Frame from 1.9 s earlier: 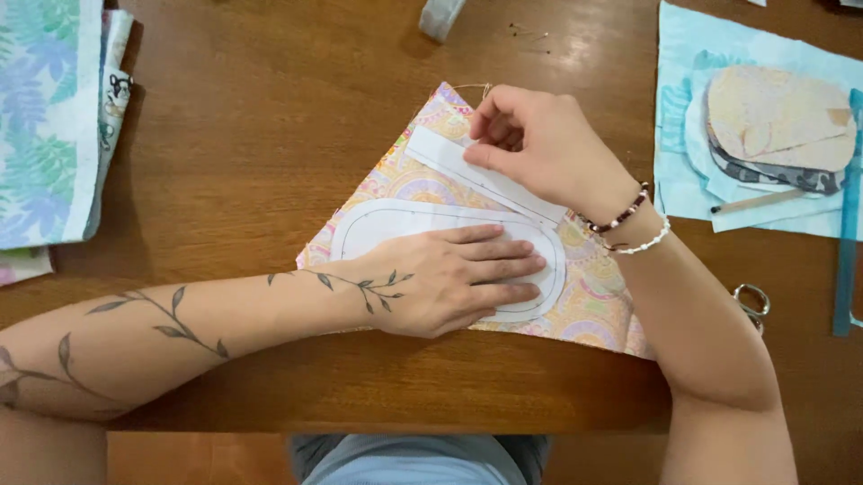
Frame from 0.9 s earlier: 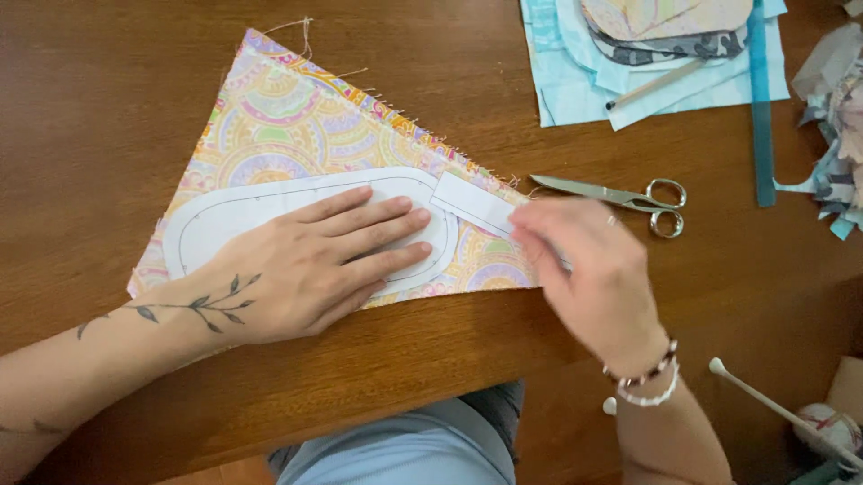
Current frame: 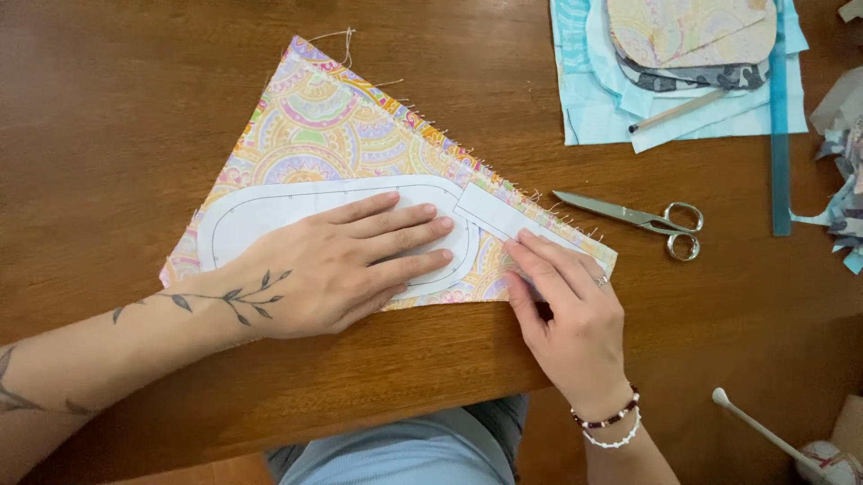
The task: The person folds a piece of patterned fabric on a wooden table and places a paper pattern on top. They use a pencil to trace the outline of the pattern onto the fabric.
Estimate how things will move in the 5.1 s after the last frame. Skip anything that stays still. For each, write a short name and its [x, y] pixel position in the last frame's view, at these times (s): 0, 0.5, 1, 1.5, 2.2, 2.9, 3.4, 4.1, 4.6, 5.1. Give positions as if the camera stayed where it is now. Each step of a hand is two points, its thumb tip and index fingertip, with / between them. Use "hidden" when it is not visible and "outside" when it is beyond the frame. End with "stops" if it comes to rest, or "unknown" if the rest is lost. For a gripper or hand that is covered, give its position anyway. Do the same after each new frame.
white paper strip: [523, 232] [513, 229] [440, 177] [331, 101] [317, 77] [365, 110] stops
left hand: [400, 292]/[451, 257] [398, 293]/[449, 256] [394, 289]/[427, 265] [391, 289]/[441, 262] [384, 286]/[437, 255] [387, 280]/[436, 253] [386, 279]/[434, 247] [381, 284]/[436, 254] stops
right hand: [513, 271]/[510, 244] [508, 275]/[496, 238] [436, 249]/[418, 181] [363, 162]/[312, 100] [369, 131]/[295, 88] [423, 138]/[362, 109] stops

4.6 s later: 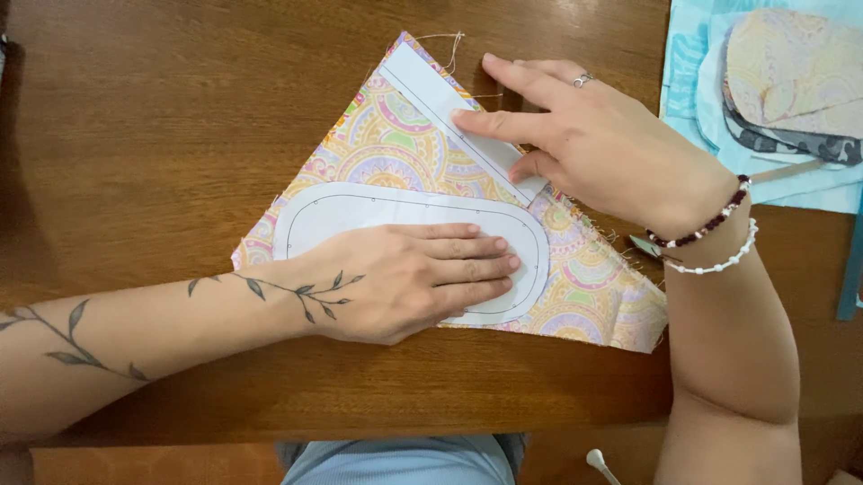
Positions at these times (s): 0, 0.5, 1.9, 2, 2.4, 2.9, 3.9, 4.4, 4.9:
white paper strip: [464, 123] [462, 124] [462, 122] [464, 121] [463, 122] [463, 121] [472, 123] [478, 124] [490, 109]
right hand: [521, 153]/[463, 120] [518, 157]/[464, 122] [516, 167]/[463, 122] [515, 166]/[464, 122] [514, 165]/[462, 125] [516, 160]/[462, 123] [517, 167]/[465, 121] [546, 153]/[484, 115] [537, 197]/[507, 146]

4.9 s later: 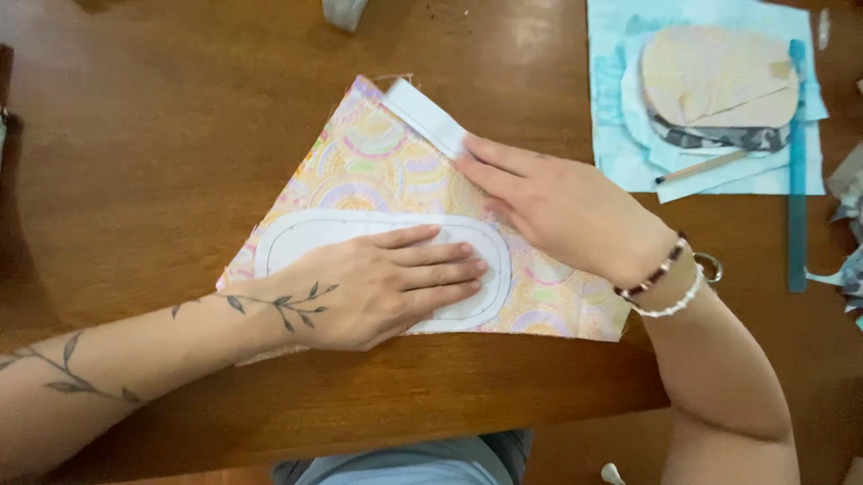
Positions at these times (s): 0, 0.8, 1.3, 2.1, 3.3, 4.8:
white paper strip: [445, 132] [530, 124] stops
orange pen with black tip: [703, 166] [703, 166] [697, 155] [564, 181] [526, 201] [571, 220]
left hand: [427, 315]/[480, 286] [424, 321]/[490, 286] [427, 317]/[488, 283] [437, 311]/[484, 280] [425, 304]/[471, 268] [429, 310]/[481, 268]
right hand: [491, 202]/[460, 161] [690, 213]/[683, 179] [704, 164]/[694, 152] [519, 193]/[533, 184] [465, 207]/[470, 206] [508, 221]/[511, 219]

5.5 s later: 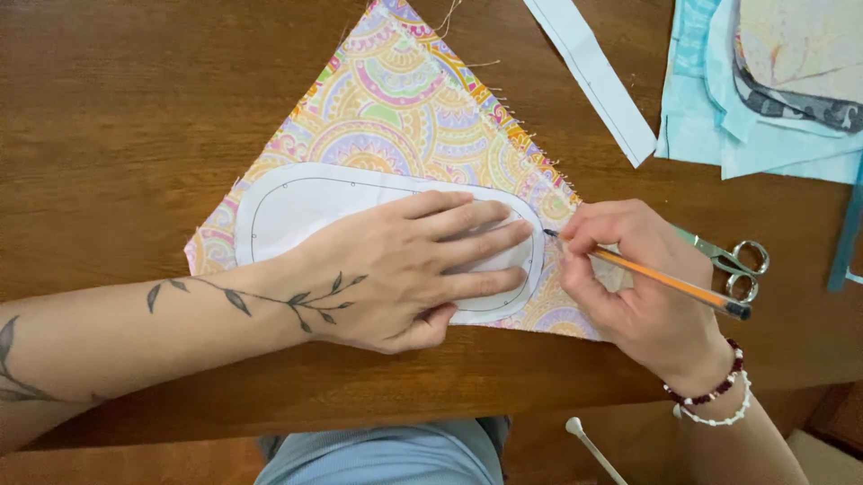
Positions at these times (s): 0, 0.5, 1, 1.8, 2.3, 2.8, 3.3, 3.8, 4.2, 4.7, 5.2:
oval white paper pattern: [390, 244] [388, 241] [386, 242] [384, 242] [384, 242] [383, 242] [381, 239] [380, 236] stops
orange pen with black tip: [647, 272] [647, 305] [638, 335] [613, 364] [596, 373] [577, 380] [561, 384] [561, 384] [556, 377] [554, 377] [538, 379]
left hand: [452, 319]/[518, 277] [450, 326]/[522, 279] [450, 323]/[518, 284] [451, 330]/[520, 308] [449, 328]/[515, 307] [449, 321]/[517, 302] [447, 320]/[519, 299] [456, 316]/[510, 287] [470, 312]/[485, 285] [466, 311]/[492, 283] [467, 315]/[481, 278]
right hand: [570, 247]/[574, 249] [573, 277]/[574, 277] [562, 303]/[563, 309] [533, 331]/[539, 343] [515, 343]/[520, 349] [498, 351]/[503, 351] [482, 352]/[488, 353] [476, 349]/[480, 350] [472, 341]/[480, 347] [470, 343]/[475, 345] [456, 345]/[461, 346]

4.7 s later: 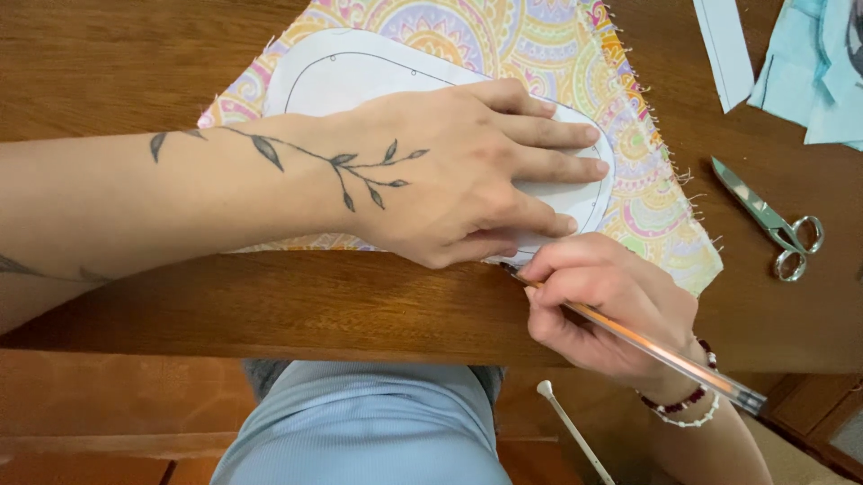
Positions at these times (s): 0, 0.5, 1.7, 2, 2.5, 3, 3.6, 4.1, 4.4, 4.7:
orange pen with black tip: [634, 337] [617, 337] [552, 341] [520, 341] [501, 342] [666, 159] [571, 146] outside [737, 46] [710, 66]
left hand: [533, 254]/[563, 226] [531, 259]/[549, 219] [505, 234]/[536, 224] [505, 228]/[536, 212] [506, 225]/[547, 207] [509, 259]/[539, 220] [445, 212]/[485, 142] [462, 231]/[499, 102] [449, 200]/[494, 94] [458, 200]/[498, 94]
right hand: [530, 290]/[538, 293] [515, 291]/[523, 292] [462, 285]/[464, 293] [433, 281]/[433, 288] [436, 289]/[416, 287] [568, 225]/[643, 240] [574, 228]/[625, 217] [621, 47]/outside [625, 76]/[636, 48] [613, 78]/[615, 62]

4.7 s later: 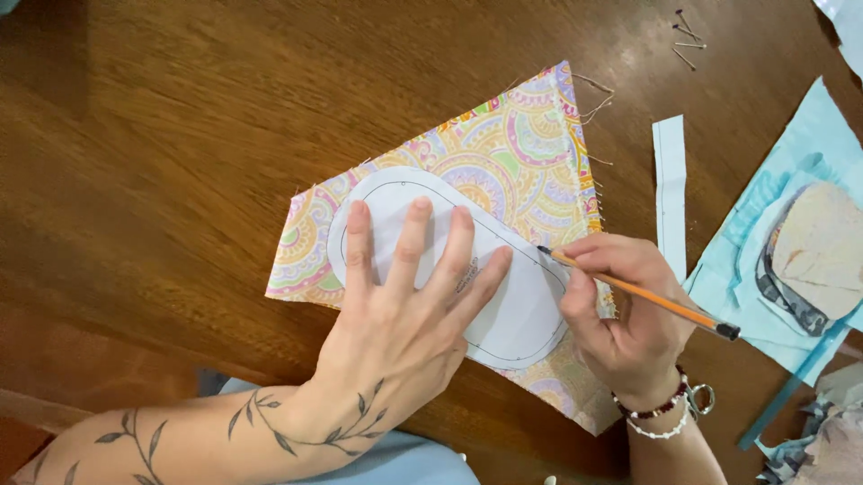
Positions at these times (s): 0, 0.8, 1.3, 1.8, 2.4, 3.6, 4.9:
orange pen with black tip: [639, 291] [636, 289] [617, 281] [584, 260] [545, 232] [470, 201] [415, 248]
left hand: [453, 308]/[504, 251] [456, 320]/[504, 248] [457, 318]/[506, 245] [458, 326]/[493, 230] [454, 313]/[481, 231] [449, 312]/[478, 232] [459, 315]/[471, 256]
right hand: [581, 270]/[585, 260] [578, 266]/[585, 261] [558, 256]/[564, 252] [522, 237]/[525, 232] [487, 201]/[483, 201] [405, 193]/[408, 177] [351, 241]/[352, 228]

